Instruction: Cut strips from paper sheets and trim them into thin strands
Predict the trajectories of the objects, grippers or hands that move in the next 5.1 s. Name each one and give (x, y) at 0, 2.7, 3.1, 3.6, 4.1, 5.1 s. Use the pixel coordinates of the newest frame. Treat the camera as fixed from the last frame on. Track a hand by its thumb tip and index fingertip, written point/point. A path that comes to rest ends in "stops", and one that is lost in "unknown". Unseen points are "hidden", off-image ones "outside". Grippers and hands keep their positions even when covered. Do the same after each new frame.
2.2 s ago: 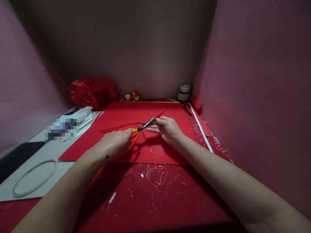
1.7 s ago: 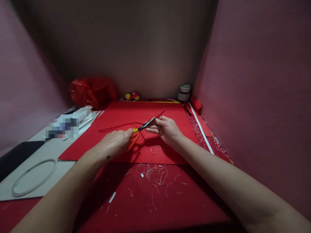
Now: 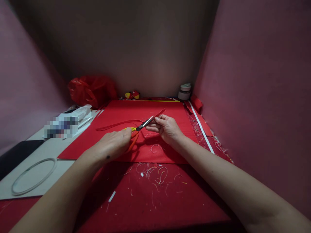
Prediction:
orange and yellow scissors: (137, 129) hidden (128, 127) (108, 119) (82, 110) (65, 110)
thin red paper strip: (136, 120) (137, 122) (139, 123) (131, 120) (134, 114) (143, 109)
right hand: (154, 118)/(157, 118) (153, 118)/(157, 119) (151, 120)/(155, 120) (153, 122)/(157, 124) (169, 121)/(169, 123) (177, 117)/(178, 117)

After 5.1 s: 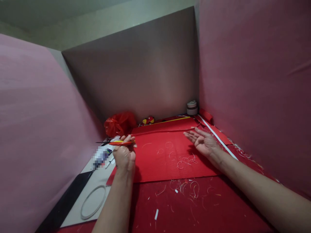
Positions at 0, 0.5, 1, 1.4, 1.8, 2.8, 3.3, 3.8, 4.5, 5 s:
orange and yellow scissors: (117, 143) (135, 142) (140, 148) (137, 151) (150, 145) (158, 154) (158, 155) (158, 156) (155, 154) (155, 154)
thin red paper strip: (165, 131) (182, 137) (182, 137) (180, 137) (182, 136) (178, 139) stops
left hand: (133, 136)/(127, 137) (152, 139)/(145, 139) (151, 145)/(149, 145) (151, 149)/(148, 149) (152, 153)/(151, 154) (154, 162)/(153, 160) (153, 162)/(153, 162) (156, 164)/(153, 163) (154, 164)/(151, 166) (154, 163)/(152, 165)
right hand: (194, 131)/(195, 131) (173, 140)/(174, 136) (171, 141)/(170, 143) (172, 141)/(174, 140) (172, 140)/(175, 141) (170, 145)/(170, 146) (170, 145)/(172, 146) (172, 145)/(173, 144) (173, 142)/(177, 141) (173, 142)/(175, 141)

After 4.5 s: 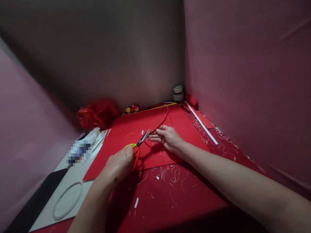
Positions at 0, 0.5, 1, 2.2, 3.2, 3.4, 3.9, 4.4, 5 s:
left hand: (134, 155)/(132, 157) (134, 154)/(133, 157) (135, 155)/(134, 156) (137, 156)/(136, 158) (138, 155)/(139, 154) (136, 155)/(137, 154) (141, 156)/(140, 155) (138, 154)/(135, 152) (137, 155)/(137, 154)
right hand: (155, 131)/(159, 129) (155, 131)/(157, 129) (155, 132)/(156, 130) (153, 135)/(154, 132) (152, 137)/(153, 134) (153, 138)/(152, 134) (152, 137)/(153, 133) (154, 135)/(158, 132) (152, 138)/(153, 134)

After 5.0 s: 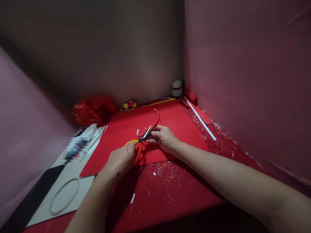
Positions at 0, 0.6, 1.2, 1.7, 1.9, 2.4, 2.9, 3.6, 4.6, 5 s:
right hand: (149, 134)/(150, 131) (150, 134)/(151, 131) (152, 128)/(154, 128) (151, 131)/(152, 130) (151, 131)/(152, 130) (153, 127)/(156, 126) (152, 129)/(154, 127) stops

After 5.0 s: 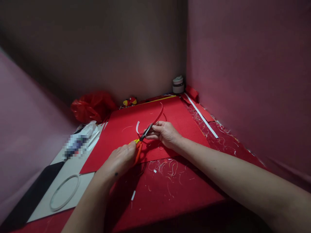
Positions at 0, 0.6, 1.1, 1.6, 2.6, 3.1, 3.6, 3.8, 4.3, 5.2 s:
orange and yellow scissors: (139, 140) (136, 137) (130, 126) (126, 126) (117, 127) (136, 135) (139, 136) (139, 137) (139, 137) (127, 128)
left hand: (135, 151)/(136, 151) (138, 147)/(134, 147) (140, 139)/(140, 132) (135, 139)/(136, 133) (127, 138)/(125, 134) (138, 143)/(134, 143) (138, 144)/(135, 144) (137, 143)/(134, 145) (136, 145)/(135, 146) (137, 139)/(136, 136)
right hand: (152, 127)/(153, 126) (150, 126)/(154, 126) (154, 123)/(156, 123) (158, 119)/(158, 118) (154, 124)/(156, 124) (152, 125)/(157, 124) (150, 129)/(152, 127) (150, 129)/(152, 127) (151, 129)/(153, 128) (157, 125)/(159, 123)

